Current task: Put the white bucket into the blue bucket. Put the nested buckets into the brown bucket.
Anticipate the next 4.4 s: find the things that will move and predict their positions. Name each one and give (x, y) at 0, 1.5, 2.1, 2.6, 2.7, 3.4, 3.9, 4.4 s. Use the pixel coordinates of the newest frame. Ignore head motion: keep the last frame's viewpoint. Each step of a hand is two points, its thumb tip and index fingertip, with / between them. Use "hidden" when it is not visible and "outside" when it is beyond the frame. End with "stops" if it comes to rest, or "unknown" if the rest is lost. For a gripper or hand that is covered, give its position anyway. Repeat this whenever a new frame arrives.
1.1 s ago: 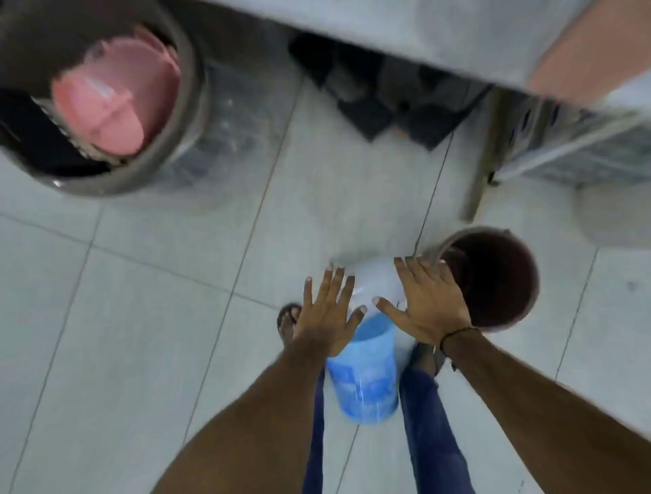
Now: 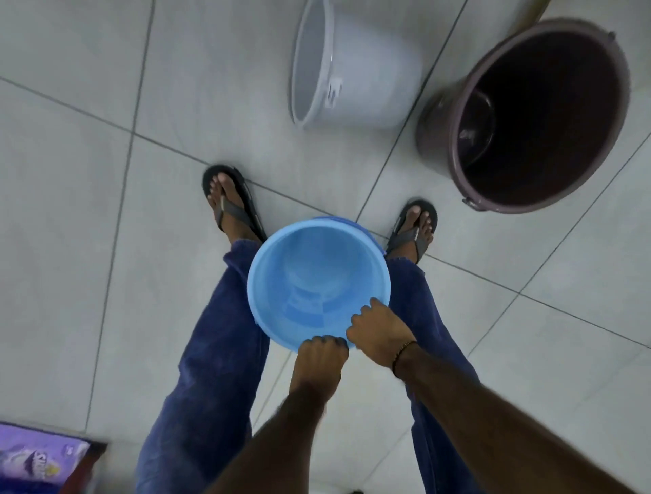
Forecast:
white plastic bucket: (351, 69) (301, 14) (287, 62) (301, 77) (300, 82) (321, 432) (329, 318) (334, 310)
blue plastic bucket: (318, 284) (328, 276) stops
left hand: (325, 356)/(331, 352) (307, 61)/(308, 55) (304, 149)/(302, 107) (285, 157)/(279, 148) (278, 162)/(272, 157) (309, 464)/(310, 439) (333, 351)/(330, 337) (291, 308)/(278, 305)
right hand: (365, 330)/(363, 333) (343, 15)/(336, 23) (340, 128)/(318, 101) (341, 148)/(353, 143) (342, 151)/(352, 144) (436, 416)/(436, 418) (383, 328)/(387, 326) (376, 275)/(391, 270)

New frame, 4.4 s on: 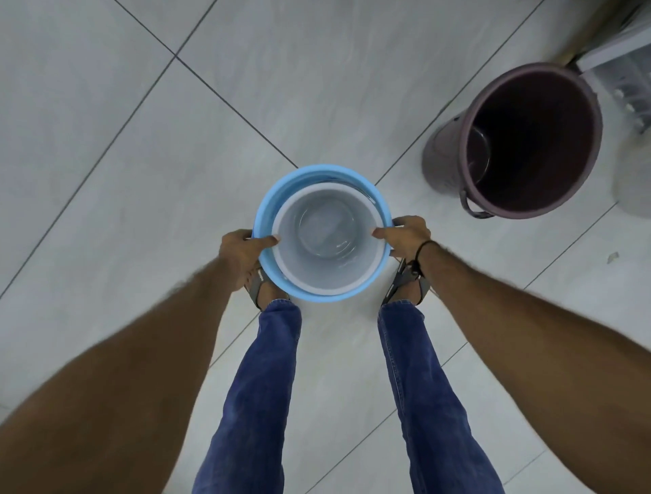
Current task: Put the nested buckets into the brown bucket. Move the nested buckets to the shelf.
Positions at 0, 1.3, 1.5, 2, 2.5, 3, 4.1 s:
white plastic bucket: (328, 238) outside (596, 142) (533, 163) (595, 134) hidden hidden
blue plastic bucket: (322, 233) (648, 124) (557, 143) (508, 163) (552, 136) hidden hidden
brown plastic bucket: (519, 143) hidden hidden hidden (560, 160) hidden hidden
left hand: (279, 239)/(265, 238) outside/(642, 38) (561, 104)/(534, 99) (511, 190)/(473, 185) (559, 152)/(508, 154) unknown
right hand: (369, 232)/(385, 231) outside (646, 162)/outside (574, 175)/(576, 183) (646, 164)/(628, 175) unknown

